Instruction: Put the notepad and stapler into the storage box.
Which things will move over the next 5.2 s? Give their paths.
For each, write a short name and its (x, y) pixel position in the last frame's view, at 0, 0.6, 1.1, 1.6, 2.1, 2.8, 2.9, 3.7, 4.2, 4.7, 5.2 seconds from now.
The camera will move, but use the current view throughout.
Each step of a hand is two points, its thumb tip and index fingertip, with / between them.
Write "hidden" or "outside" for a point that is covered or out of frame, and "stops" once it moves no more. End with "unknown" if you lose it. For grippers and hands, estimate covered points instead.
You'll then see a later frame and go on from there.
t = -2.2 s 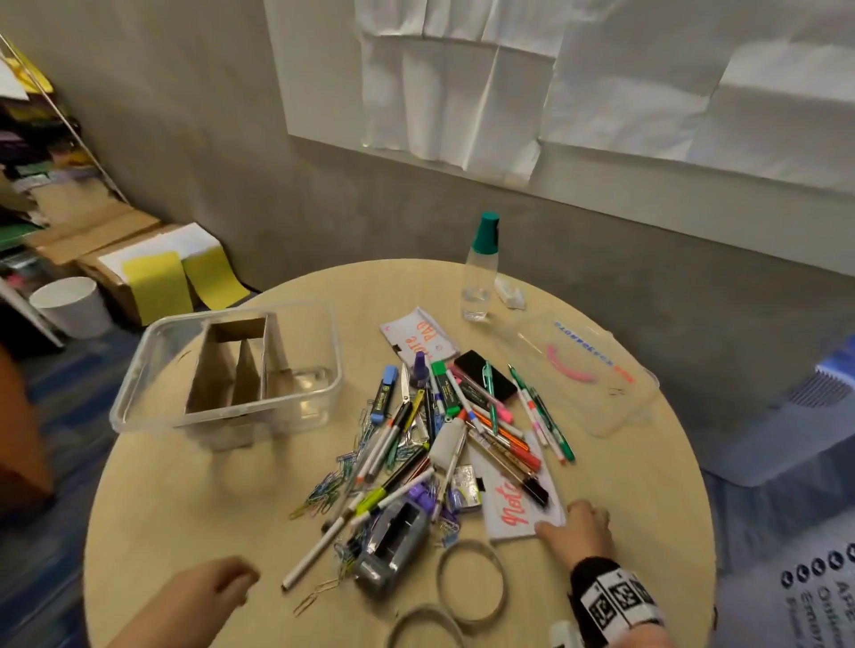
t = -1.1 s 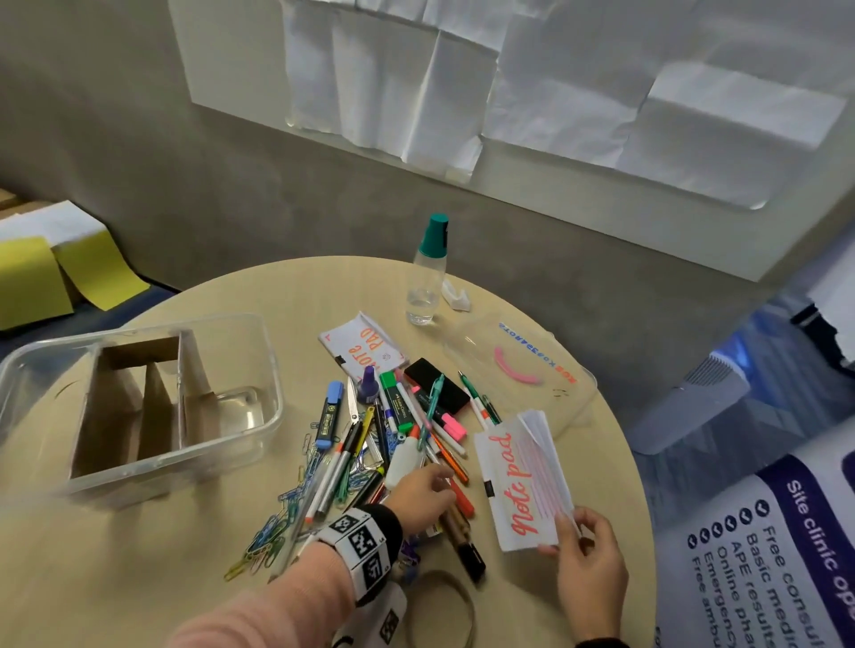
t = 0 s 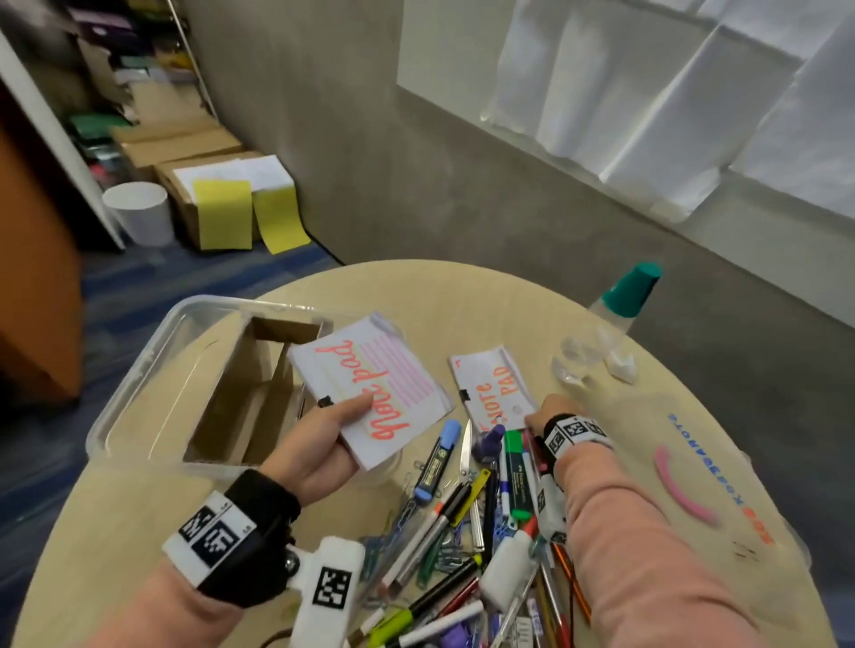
large white notepad with cursive orange lettering: (370, 387) (372, 383) (487, 416) (553, 616) outside (482, 523) (416, 469) (270, 449) (270, 449) (270, 449) (306, 403)
small white notepad with orange block lettering: (492, 387) (516, 340) hidden hidden hidden hidden hidden (372, 411) (372, 411) (371, 390) (371, 372)
gray stapler: outside outside outside outside outside (321, 406) (295, 391) (275, 404) (315, 336) (336, 361) (266, 330)
left hand: (373, 397)/(387, 379) (376, 382)/(392, 374) (487, 413)/(498, 373) (538, 579)/(486, 470) outside/(436, 624) (334, 375)/(351, 392) (296, 355)/(322, 371) (262, 367)/(291, 387) (340, 314)/(324, 318) (365, 351)/(350, 332) (286, 318)/(275, 310)
right hand: (527, 417)/(543, 413) (570, 352)/(566, 354) (590, 502)/(571, 482) (547, 622)/(566, 561) outside/(651, 645) (526, 505)/(518, 482) (471, 447)/(462, 449) (410, 408)/(409, 408) (354, 398)/(368, 370) (306, 372)/(317, 346) (312, 403)/(351, 394)

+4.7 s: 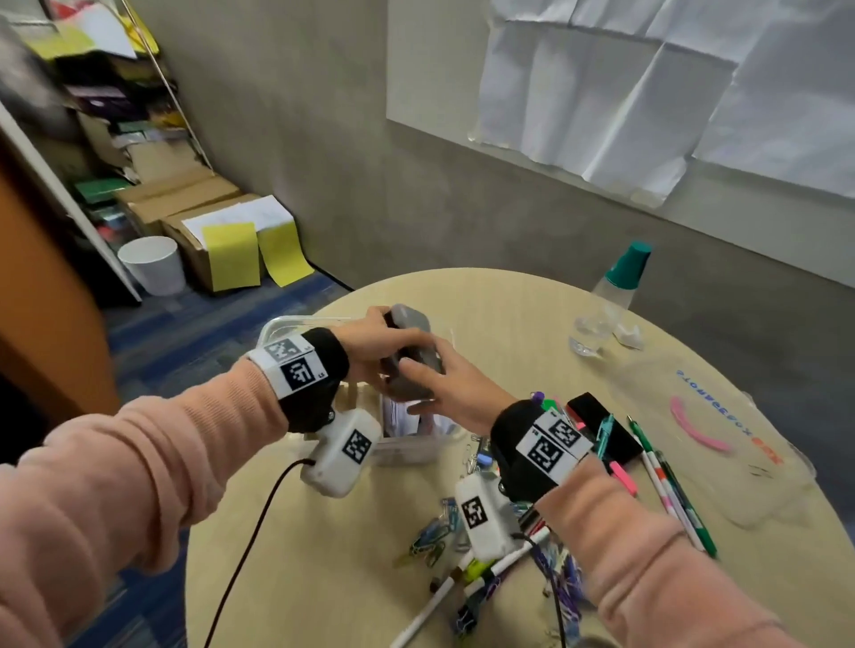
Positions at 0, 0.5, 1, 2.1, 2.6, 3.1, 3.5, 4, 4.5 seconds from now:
large white notepad with cursive orange lettering: (399, 417) (395, 383) (416, 359) (451, 354) (454, 365) (450, 372) (446, 382) (441, 389) (428, 396)
small white notepad with orange block lettering: (436, 373) (432, 359) (439, 356) hidden hidden hidden hidden hidden hidden
gray stapler: (410, 350) (344, 336) (358, 330) (416, 375) (421, 414) hidden hidden hidden hidden
left hand: (435, 337)/(413, 328) (366, 322)/(350, 319) (375, 310)/(359, 315) (442, 362)/(411, 333) (455, 389)/(431, 356) unknown
right hand: (399, 356)/(397, 339) (392, 388)/(415, 381) (398, 398)/(418, 355) (452, 380)/(453, 385) (461, 399)/(456, 402) (442, 412)/(439, 415) (436, 422)/(441, 404) (450, 422)/(442, 424) (439, 429)/(449, 420)

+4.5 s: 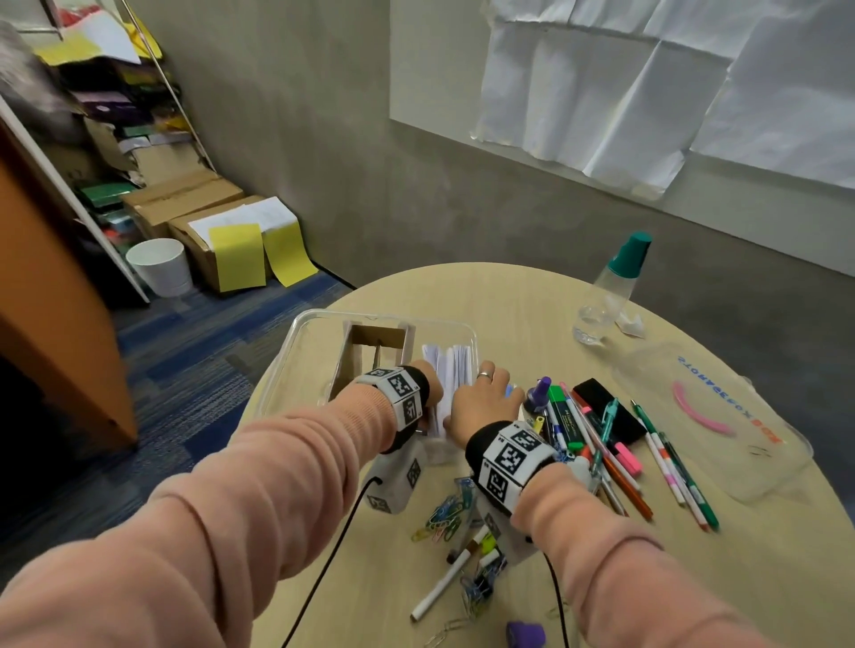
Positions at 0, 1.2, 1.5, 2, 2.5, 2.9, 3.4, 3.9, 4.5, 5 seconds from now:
large white notepad with cursive orange lettering: (444, 378) (451, 378) (454, 372) (456, 367) (462, 383) (470, 392) (462, 418) (463, 416) (470, 401) (468, 380)
left hand: (431, 399)/(433, 407) (438, 389)/(435, 352) (437, 392)/(430, 372) (438, 415)/(439, 427) (451, 420)/(448, 424) (464, 428)/(460, 399) (474, 385)/(468, 383) (491, 383)/(477, 379) (467, 436)/(447, 429) (484, 437)/(463, 428)
right hand: (454, 410)/(462, 403) (450, 408)/(468, 405) (439, 409)/(458, 395) (429, 406)/(453, 413) (457, 412)/(461, 409) (479, 413)/(473, 404) (469, 428)/(491, 378) (474, 432)/(496, 385) (467, 438)/(486, 385) (487, 419)/(491, 401)

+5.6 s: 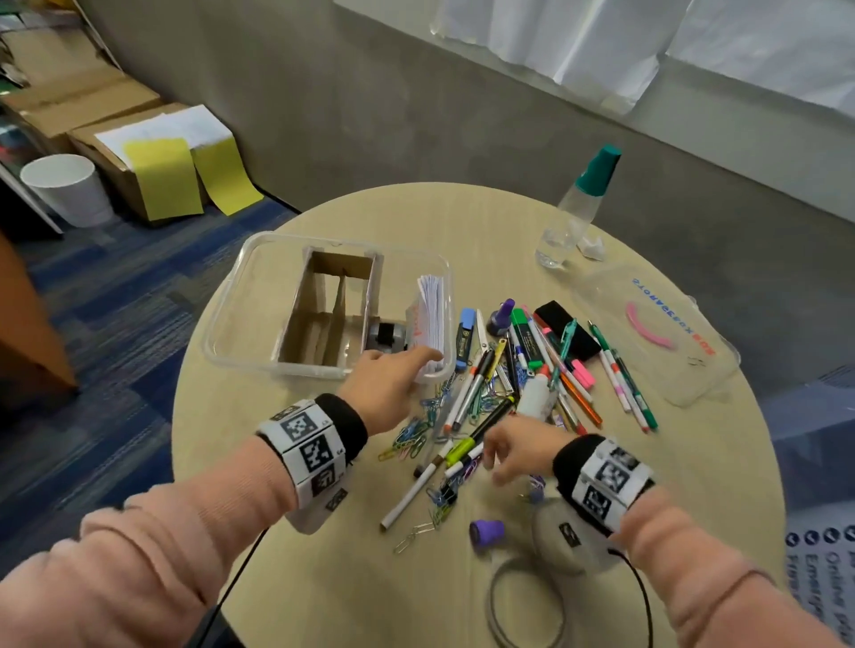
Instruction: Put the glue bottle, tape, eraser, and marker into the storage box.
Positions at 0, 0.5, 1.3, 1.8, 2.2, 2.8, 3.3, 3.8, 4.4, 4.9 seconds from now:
small bright purple bottle: (486, 533) (505, 409) (522, 273) (406, 227) (401, 240) (397, 274) (399, 306) (398, 305) (400, 312) (403, 317)
small dark purple bottle: (501, 317) (501, 317) (504, 295) (400, 286) (396, 292) (388, 307) stops
left hand: (419, 382)/(443, 345) (432, 368)/(442, 319) (446, 367)/(447, 339) (443, 376)/(451, 341) (440, 378)/(432, 367) (442, 382)/(448, 345) (442, 382)/(446, 345) (440, 381)/(448, 344) (439, 385)/(445, 349) (439, 386)/(445, 352)
right hand: (490, 478)/(486, 470) (496, 427)/(488, 420) (517, 287)/(508, 286) (403, 265)/(416, 252) (393, 277)/(409, 259) (394, 280)/(416, 289) (415, 294)/(427, 283) (410, 305)/(401, 292) (419, 325)/(403, 313) (423, 323)/(423, 313)

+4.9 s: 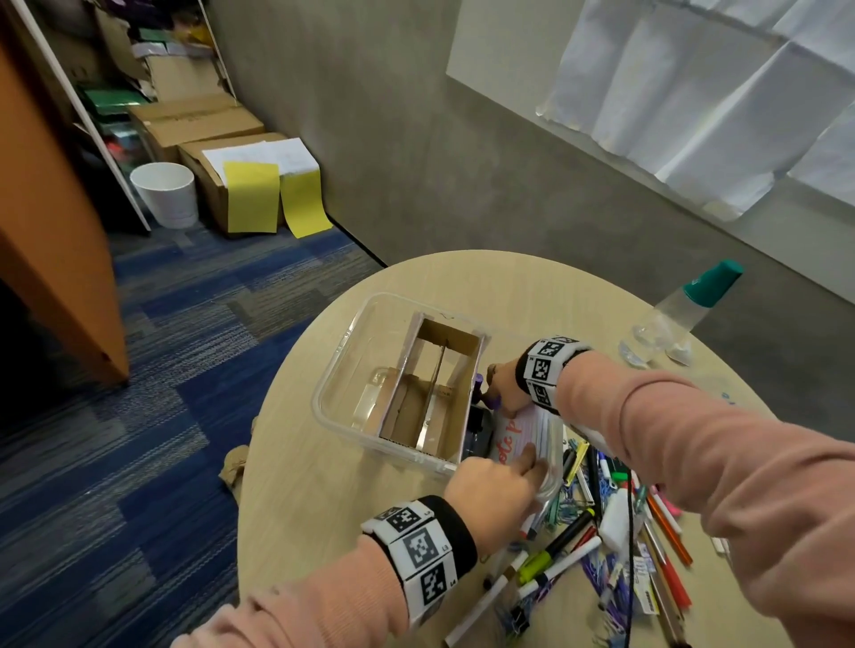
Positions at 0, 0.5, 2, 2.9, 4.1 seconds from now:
roll of tape: hidden hidden outside (594, 426) (510, 441)
roll of tape: hidden hidden outside (576, 418) (499, 436)
left hand: (537, 498)/(543, 457) (539, 495)/(546, 452) outside (608, 403)/(606, 422) (504, 410)/(501, 415)
right hand: (508, 409)/(505, 394) (486, 416)/(502, 389) outside (578, 435)/(563, 427) (529, 449)/(526, 421)

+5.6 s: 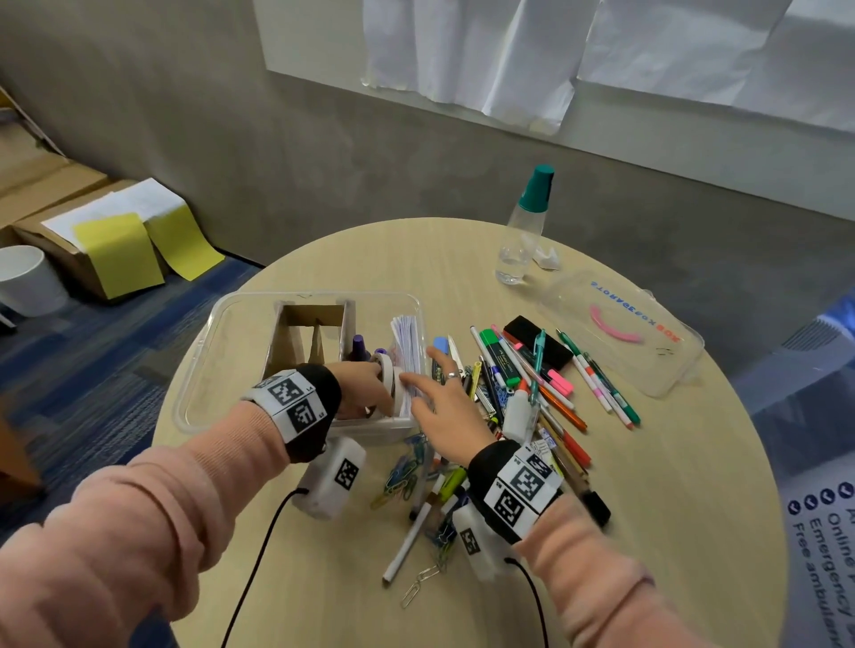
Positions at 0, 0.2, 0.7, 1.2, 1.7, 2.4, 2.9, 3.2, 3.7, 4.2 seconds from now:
black and red whiteboard eraser: (537, 343) (537, 343) (523, 332) (532, 343) (534, 343) (380, 318) (356, 368) stops
left hand: (391, 413)/(389, 388) (392, 401)/(389, 400) (400, 373)/(380, 379) (379, 376)/(381, 371) (380, 385)/(383, 361) (391, 408)/(388, 395) (384, 429)/(395, 405) (368, 415)/(375, 409) (378, 398)/(374, 398) (391, 396)/(377, 413)
right hand: (415, 396)/(396, 374) (413, 396)/(395, 373) (540, 328)/(527, 317) (553, 354)/(555, 340) (546, 356)/(549, 347) (369, 335)/(388, 327) (350, 378)/(361, 374) (359, 365)/(360, 374) (408, 354)/(410, 363) (579, 412)/(574, 414)

